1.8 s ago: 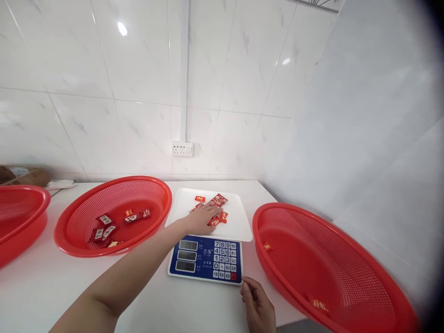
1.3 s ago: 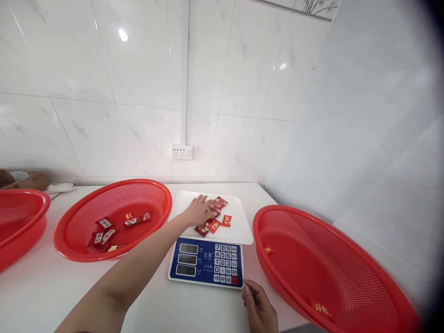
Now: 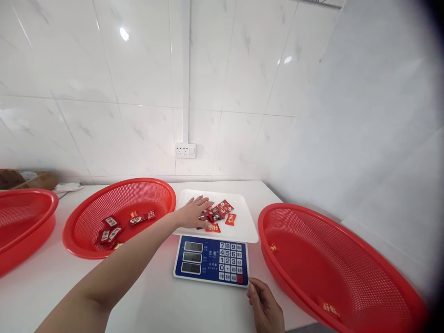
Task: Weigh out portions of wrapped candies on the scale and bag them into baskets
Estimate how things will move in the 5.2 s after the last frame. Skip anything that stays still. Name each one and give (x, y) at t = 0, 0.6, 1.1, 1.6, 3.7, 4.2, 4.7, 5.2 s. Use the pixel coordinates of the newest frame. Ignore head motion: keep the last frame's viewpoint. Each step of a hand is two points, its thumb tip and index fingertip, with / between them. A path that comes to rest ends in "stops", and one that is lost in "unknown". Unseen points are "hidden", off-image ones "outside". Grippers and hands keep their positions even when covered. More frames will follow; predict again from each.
red plastic basket: (121, 217) (121, 217) (121, 217) (121, 217) (115, 219) (72, 223) (1, 228) (1, 228)
red plastic basket: (24, 227) (24, 227) (24, 227) (24, 227) (24, 227) (24, 227) (46, 252) (66, 273)
left hand: (212, 228)/(214, 204) (222, 229)/(225, 213) (224, 224)/(223, 211) (226, 221)/(224, 208) (73, 249)/(70, 238) unknown

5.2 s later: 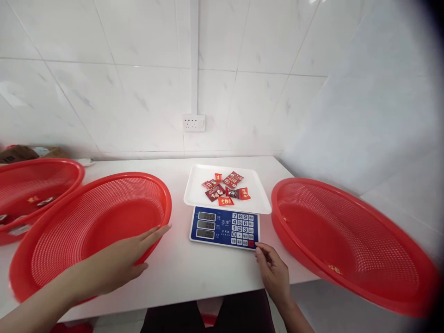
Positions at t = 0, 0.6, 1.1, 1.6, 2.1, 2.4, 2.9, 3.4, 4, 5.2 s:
red plastic basket: (94, 236) (130, 204) (133, 197) stops
orange candy packet: (225, 201) (223, 197) (214, 194) (92, 218) (92, 218) (92, 218) hidden hidden hidden hidden
dark red candy packet with white print: (215, 192) (215, 192) (215, 192) (212, 193) (216, 191) (211, 185) (131, 216) stops
left hand: (144, 258)/(163, 226) (165, 224)/(170, 204) (152, 231)/(164, 222) (125, 199)/(128, 194) (82, 214)/(81, 203) unknown
right hand: (258, 249)/(255, 245) (227, 201)/(224, 196) (223, 196)/(220, 197) (215, 192)/(208, 195) (216, 196)/(211, 198) (206, 180)/(204, 186) (230, 193)/(226, 188) (253, 234)/(251, 228) (260, 241)/(256, 236) (257, 238)/(254, 233)

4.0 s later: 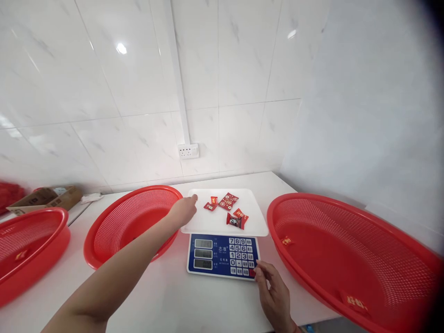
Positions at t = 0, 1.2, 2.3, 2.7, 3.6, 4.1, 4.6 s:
black and red candy packet: (234, 221) (234, 221) (234, 221) (235, 221) (153, 245) stops
square red patterned snack packet: (228, 201) (228, 201) (228, 201) (228, 201) (231, 201) (200, 215) (148, 237)
left hand: (194, 205)/(195, 202) (183, 206)/(179, 203) (192, 208)/(192, 205) (230, 224)/(233, 222) (232, 203)/(228, 197) (183, 200)/(192, 194) (238, 221)/(248, 217)

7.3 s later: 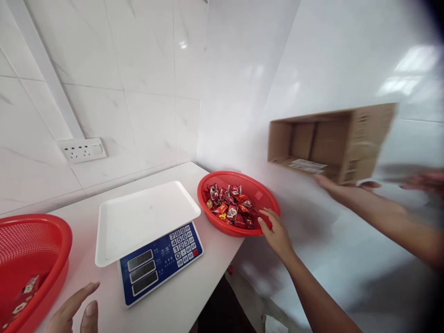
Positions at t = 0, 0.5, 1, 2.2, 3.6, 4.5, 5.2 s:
large plain red packet: hidden hidden hidden (243, 198) (164, 202) (145, 217) (145, 217)
small dark red candy packet: hidden hidden hidden hidden (185, 182) (177, 191) (170, 196)
right hand: (260, 218)/(258, 212) (227, 222)/(218, 206) unknown

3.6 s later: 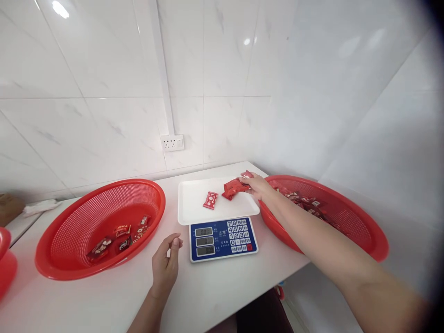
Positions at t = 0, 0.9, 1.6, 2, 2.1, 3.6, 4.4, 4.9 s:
large plain red packet: (233, 188) (211, 205) stops
small dark red candy packet: (247, 177) (239, 183) (232, 186) (220, 198) stops
red candy packet with pale lettering: hidden (241, 178) (237, 176) (253, 213) (252, 217) (233, 195) stops
oblong maroon candy packet: hidden hidden hidden (259, 218) (257, 222) (235, 203) (221, 273) (213, 278)
left hand: (177, 240)/(179, 236) (176, 238)/(179, 234) (175, 238)/(178, 235) (177, 239)/(180, 236) (177, 239)/(180, 236) (175, 239)/(178, 236) (215, 272)/(215, 252) (213, 271)/(205, 279)
right hand: (238, 179)/(242, 174) (232, 181)/(235, 177) (231, 178)/(230, 175) (250, 202)/(249, 197) (247, 204)/(246, 198) (228, 191)/(229, 191) (214, 281)/(209, 252) (205, 280)/(205, 244)

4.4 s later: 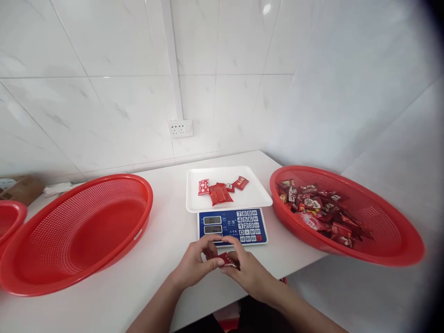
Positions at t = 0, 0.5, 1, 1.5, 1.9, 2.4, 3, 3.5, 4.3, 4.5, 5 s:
oblong maroon candy packet: (228, 260) (220, 264) (222, 221) (209, 172) stops
left hand: (224, 260)/(223, 240) (222, 259)/(213, 265) (198, 234)/(203, 244) (187, 227)/(194, 234) (182, 226)/(190, 232) (180, 224)/(188, 231) (181, 225)/(188, 231) stops
right hand: (222, 268)/(218, 239) (213, 267)/(214, 232) (229, 221)/(228, 226) (250, 216)/(243, 212) (264, 232)/(258, 231) (262, 229)/(264, 214) (259, 231)/(264, 213) (307, 210)/(298, 206) (299, 204)/(297, 203) (288, 208)/(290, 206) (299, 200)/(295, 197)

